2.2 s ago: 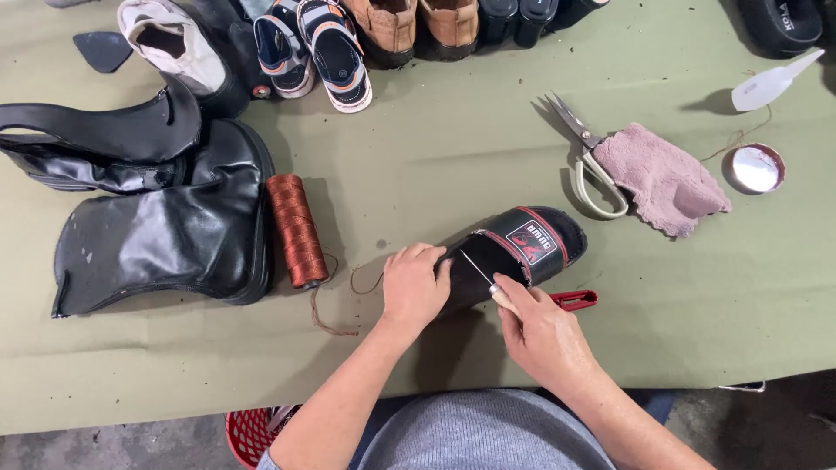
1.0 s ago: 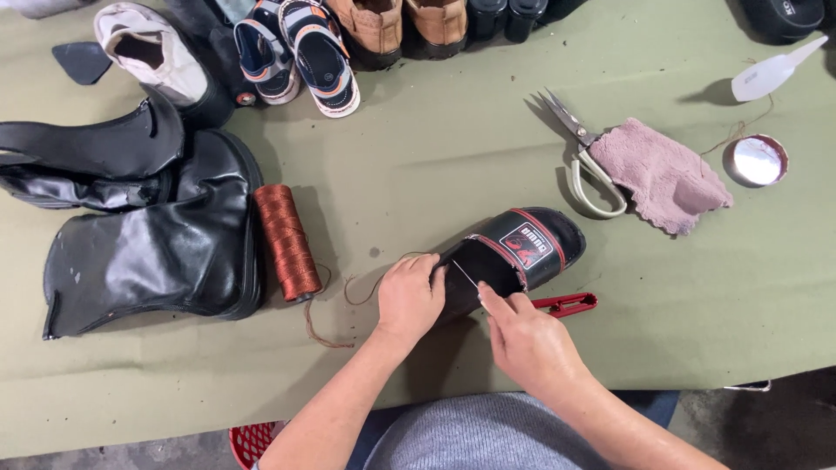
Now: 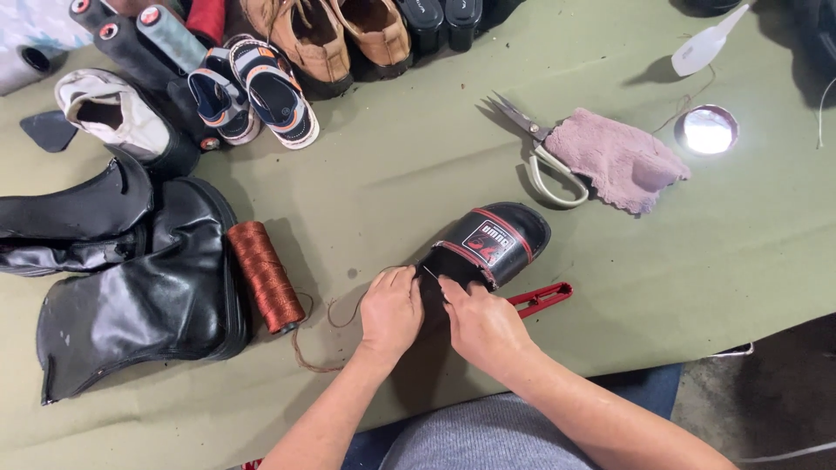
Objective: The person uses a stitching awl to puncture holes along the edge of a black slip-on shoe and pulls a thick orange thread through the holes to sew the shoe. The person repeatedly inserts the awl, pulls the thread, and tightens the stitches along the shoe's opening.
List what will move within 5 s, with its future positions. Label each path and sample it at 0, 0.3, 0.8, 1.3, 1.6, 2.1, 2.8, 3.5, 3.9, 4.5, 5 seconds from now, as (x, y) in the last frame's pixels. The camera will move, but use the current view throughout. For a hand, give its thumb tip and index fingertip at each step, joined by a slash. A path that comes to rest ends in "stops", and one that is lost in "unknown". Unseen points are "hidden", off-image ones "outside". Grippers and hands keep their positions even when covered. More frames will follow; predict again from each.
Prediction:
black slide sandal with red-trimmed strap: (470, 264) (471, 263) (462, 283) (464, 285) (464, 285) (464, 285) (466, 284) (472, 279) (474, 259) (483, 266) (482, 264)
wooden-handled stitching awl: (453, 294) (453, 294) (462, 310) (463, 312) (464, 313) (463, 312) (463, 311) (463, 309) (458, 300) (471, 305) (473, 304)
left hand: (413, 280)/(413, 272) (414, 279)/(412, 273) (398, 293)/(405, 295) (418, 268)/(419, 263) (420, 266)/(419, 263) (415, 273)/(418, 272) (427, 309)/(409, 250) (424, 300)/(418, 286) (424, 278)/(420, 264) (431, 274)/(425, 271) (431, 273)/(426, 272)
right hand: (451, 308)/(445, 287) (449, 309)/(442, 287) (460, 324)/(450, 297) (460, 324)/(452, 300) (460, 325)/(452, 301) (462, 327)/(452, 302) (465, 320)/(457, 299) (467, 318)/(458, 302) (462, 302)/(451, 286) (473, 316)/(465, 291) (475, 312)/(464, 290)

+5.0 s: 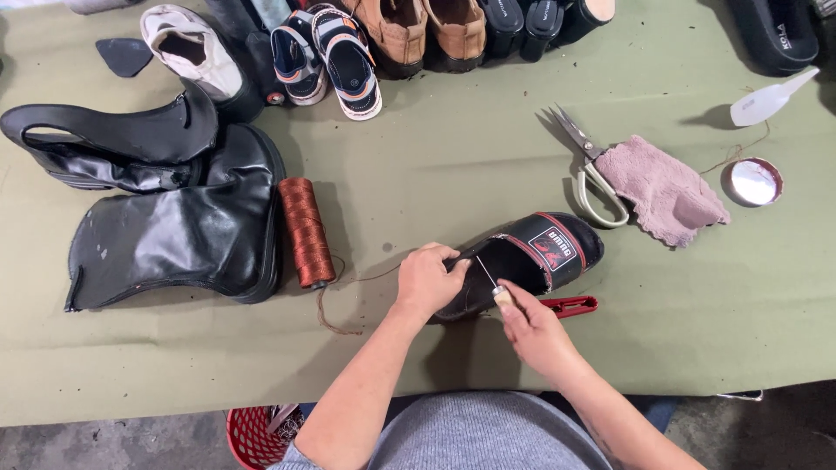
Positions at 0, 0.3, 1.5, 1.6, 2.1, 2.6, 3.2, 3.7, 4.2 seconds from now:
wooden-handled stitching awl: (503, 298) (503, 300) (525, 319) (526, 316) (522, 319) (525, 319) (520, 305) (523, 312) (526, 313)
length of orange thread: (380, 274) (380, 274) (380, 274) (380, 274) (380, 274) (472, 302) (464, 295) (462, 298) (462, 302)
right hand: (505, 305)/(496, 283) (504, 298)/(494, 288) (528, 337)/(524, 297) (528, 333)/(524, 294) (527, 338)/(521, 299) (528, 337)/(523, 298) (525, 315)/(515, 289) (526, 330)/(523, 297) (529, 330)/(530, 298)

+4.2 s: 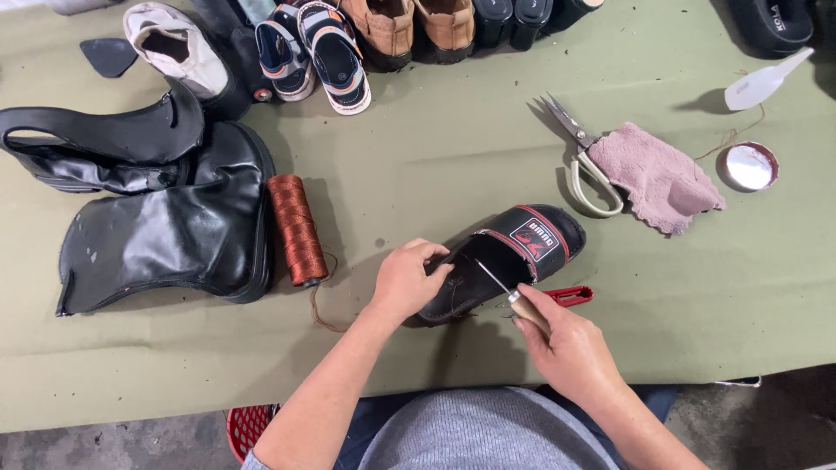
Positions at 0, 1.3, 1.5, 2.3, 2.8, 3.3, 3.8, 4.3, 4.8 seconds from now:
wooden-handled stitching awl: (520, 304) (506, 308) (503, 302) stops
length of orange thread: (455, 295) (456, 293) (461, 278) hidden hidden hidden hidden hidden hidden
left hand: (447, 266)/(447, 257) (450, 284)/(454, 274) (454, 295)/(457, 278) (455, 298)/(454, 274) (455, 295)/(453, 270) (453, 292)/(451, 266) stops
right hand: (523, 322)/(523, 289) (512, 327)/(509, 295) (509, 320)/(506, 289) (505, 315)/(503, 285) stops

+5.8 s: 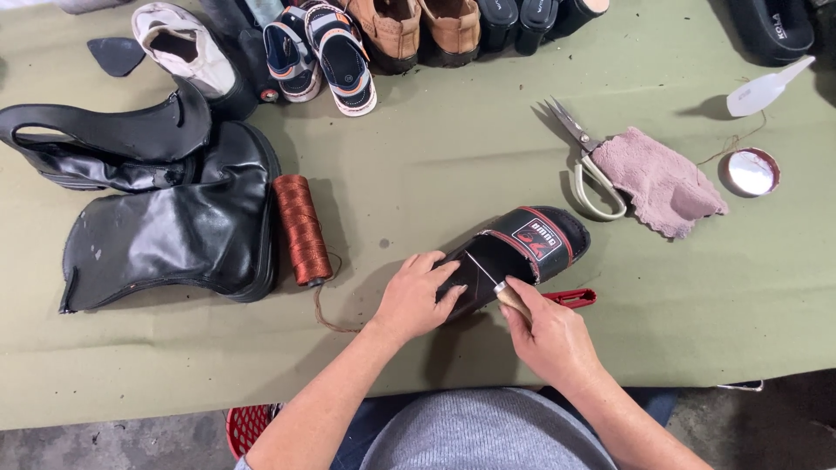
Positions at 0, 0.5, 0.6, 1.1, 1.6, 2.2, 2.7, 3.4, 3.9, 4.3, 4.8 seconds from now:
right hand: (508, 310)/(510, 283) (521, 320)/(521, 291) (522, 321)/(522, 293) (512, 312)/(513, 285) (514, 308)/(511, 281) (510, 306)/(509, 280) (510, 308)/(508, 282) (509, 309)/(509, 282) (509, 310)/(507, 283) (509, 306)/(509, 281) (519, 304)/(520, 280)

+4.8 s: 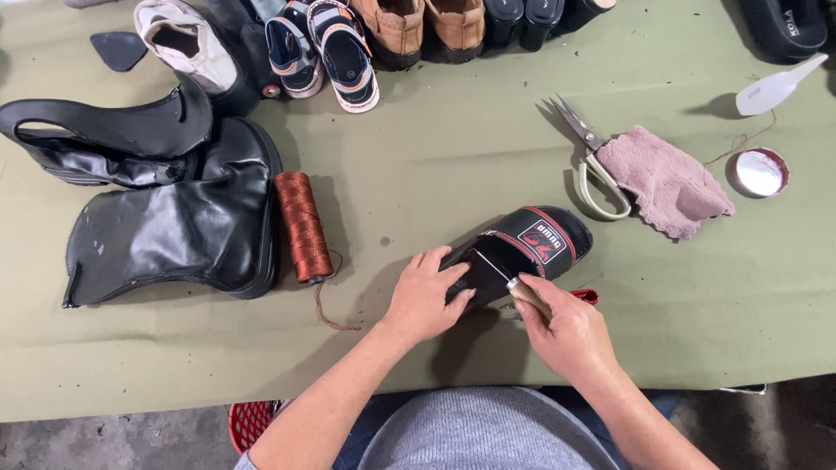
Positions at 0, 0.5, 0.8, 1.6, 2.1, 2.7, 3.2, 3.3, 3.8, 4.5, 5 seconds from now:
wooden-handled stitching awl: (520, 290) (518, 298) (520, 288) (516, 296) (517, 287) (510, 290) (509, 293) (509, 293) (599, 241) (594, 249) (594, 249)
length of orange thread: hidden hidden hidden hidden hidden hidden (467, 264) (467, 264) (471, 269) (477, 277) (480, 283)
left hand: (467, 294)/(466, 268) (468, 293)/(466, 265) (465, 293)/(465, 269) (465, 291)/(462, 263) (465, 293)/(462, 266) (462, 289)/(457, 264) (461, 287)/(456, 264) (461, 287)/(456, 264) (455, 281)/(454, 267) (457, 271)/(458, 272) (463, 269)/(465, 265)
right hand: (519, 304)/(521, 280) (520, 314)/(521, 291) (520, 305)/(521, 279) (519, 313)/(517, 289) (517, 304)/(521, 279) (512, 305)/(512, 282) (511, 305)/(507, 282) (511, 305)/(507, 283) (602, 259)/(617, 227) (518, 286)/(515, 273) (495, 305)/(500, 270)

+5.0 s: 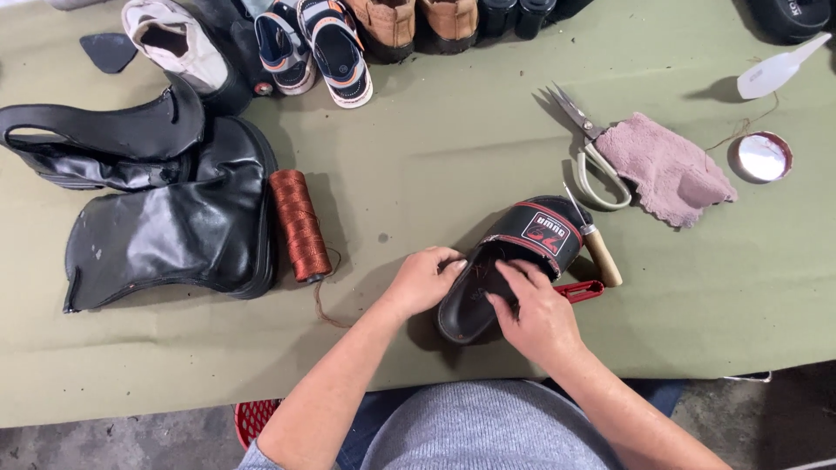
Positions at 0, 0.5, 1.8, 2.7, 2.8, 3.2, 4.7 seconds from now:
length of orange thread: (478, 277) (472, 275) (462, 258) (419, 222) (419, 223) (423, 224) (416, 230)
left hand: (460, 263)/(463, 259) (448, 242)/(450, 246) (436, 218)/(440, 223) (469, 254)/(469, 261) (471, 254)/(471, 259) (456, 244)/(460, 250) (463, 257)/(469, 259)
right hand: (493, 298)/(498, 263) (493, 300)/(498, 268) (500, 302)/(497, 273) (486, 282)/(484, 257) stops

